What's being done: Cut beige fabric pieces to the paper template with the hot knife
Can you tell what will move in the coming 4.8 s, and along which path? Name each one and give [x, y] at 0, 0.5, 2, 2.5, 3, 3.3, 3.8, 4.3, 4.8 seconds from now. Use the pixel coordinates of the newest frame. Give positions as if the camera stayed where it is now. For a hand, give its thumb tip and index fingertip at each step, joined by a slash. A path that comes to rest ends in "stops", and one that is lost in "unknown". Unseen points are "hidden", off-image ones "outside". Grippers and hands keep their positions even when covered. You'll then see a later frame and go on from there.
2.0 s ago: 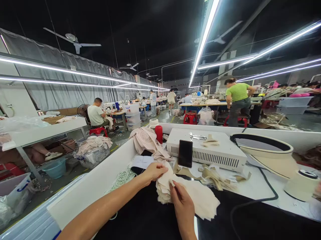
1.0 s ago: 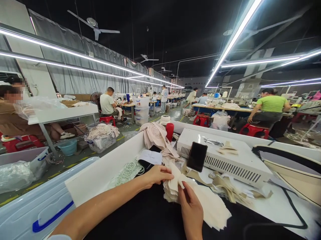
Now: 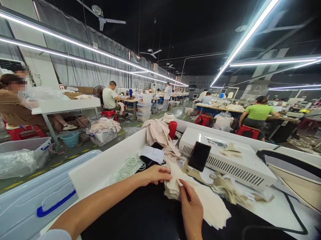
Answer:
single beige fabric piece: hidden hidden [142, 220] outside outside outside outside outside outside
left hand: [174, 179]/[173, 176] [172, 183]/[171, 178] [149, 214]/[161, 214] outside outside outside outside outside outside

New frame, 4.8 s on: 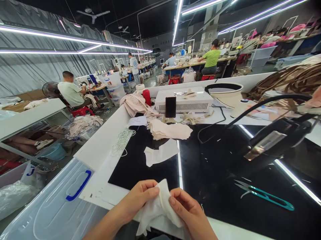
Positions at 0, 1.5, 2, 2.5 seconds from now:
single beige fabric piece: [158, 207] [157, 216] [157, 212] [157, 212]
left hand: [162, 190]/[159, 197] [165, 218]/[160, 203] [160, 206]/[158, 200] [160, 193]/[157, 203]
right hand: [170, 197]/[169, 203] [173, 204]/[180, 217] [184, 202]/[184, 207] [184, 213]/[180, 212]

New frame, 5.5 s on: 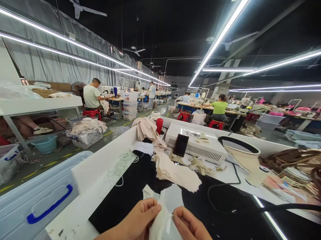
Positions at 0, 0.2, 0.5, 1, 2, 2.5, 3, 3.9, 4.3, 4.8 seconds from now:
single beige fabric piece: [165, 223] [166, 203] [175, 171] [174, 168] hidden hidden hidden hidden hidden hidden
single beige fabric piece: [166, 196] [166, 196] [166, 196] [166, 196] [173, 173] [172, 166] hidden hidden hidden hidden
white paper template: [144, 147] [144, 147] [144, 147] [144, 147] [144, 147] [144, 147] [147, 147] [191, 155] [186, 165] [182, 167]
left hand: [164, 208]/[157, 215] [163, 178]/[158, 185] [163, 149]/[159, 155] [156, 158]/[154, 161] [162, 152]/[161, 154] [159, 148]/[159, 147] [143, 151]/[145, 149] [184, 153]/[185, 153] [180, 164]/[180, 164] [173, 165]/[176, 165]

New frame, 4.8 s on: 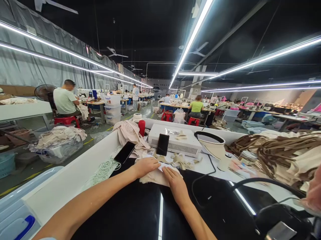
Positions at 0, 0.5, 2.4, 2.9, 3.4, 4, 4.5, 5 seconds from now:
white paper template: [164, 167] [157, 169] [161, 169] [161, 169] [161, 169] [161, 169] [165, 169] [168, 170]
pale green elastic band: hidden hidden hidden hidden [113, 214] [155, 192] [157, 173] [159, 173]
left hand: [157, 167]/[159, 166] [150, 172]/[154, 173] unknown
right hand: [170, 177]/[161, 168] [167, 182]/[158, 172] [157, 181]/[156, 171] [158, 176]/[154, 167] [157, 181]/[156, 171] [163, 181]/[155, 171] [163, 181]/[154, 173] [158, 173]/[158, 169]

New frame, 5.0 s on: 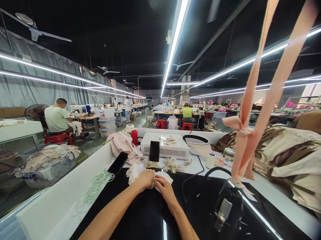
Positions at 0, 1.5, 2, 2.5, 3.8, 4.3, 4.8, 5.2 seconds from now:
stack of beige fabric pieces: [149, 177] [144, 183] [140, 189] [133, 185] [134, 194] [136, 193] [141, 193] [142, 196]
white paper template: [160, 175] [152, 177] [149, 183] [134, 172] [126, 170] [133, 175] [140, 180] [147, 185]
pale green elastic band: [153, 181] hidden hidden [149, 198] hidden hidden hidden hidden
left hand: [156, 183]/[154, 177] [153, 180]/[151, 175] [148, 190]/[151, 183] [143, 179]/[143, 169] [137, 167]/[144, 175] [140, 165]/[144, 174] [157, 180]/[150, 166] [150, 171]/[148, 161]
right hand: [152, 180]/[152, 176] [164, 175]/[163, 174] [164, 176]/[163, 175] [154, 184]/[152, 183] [148, 177]/[145, 178] [145, 181]/[144, 182] unknown

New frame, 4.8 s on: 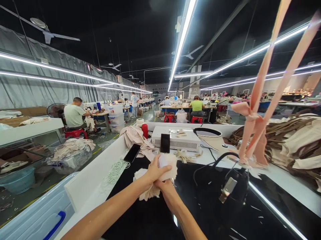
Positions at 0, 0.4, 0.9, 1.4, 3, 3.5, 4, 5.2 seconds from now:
stack of beige fabric pieces: [156, 176] [158, 178] [157, 182] [153, 177] [135, 184] [141, 203] [154, 199] [153, 206]
white paper template: [155, 166] [161, 170] [164, 167] [158, 160] [153, 171] [149, 178] [167, 183] [164, 182]
left hand: [169, 167]/[162, 155] [162, 159]/[159, 151] [162, 172]/[160, 176] unknown

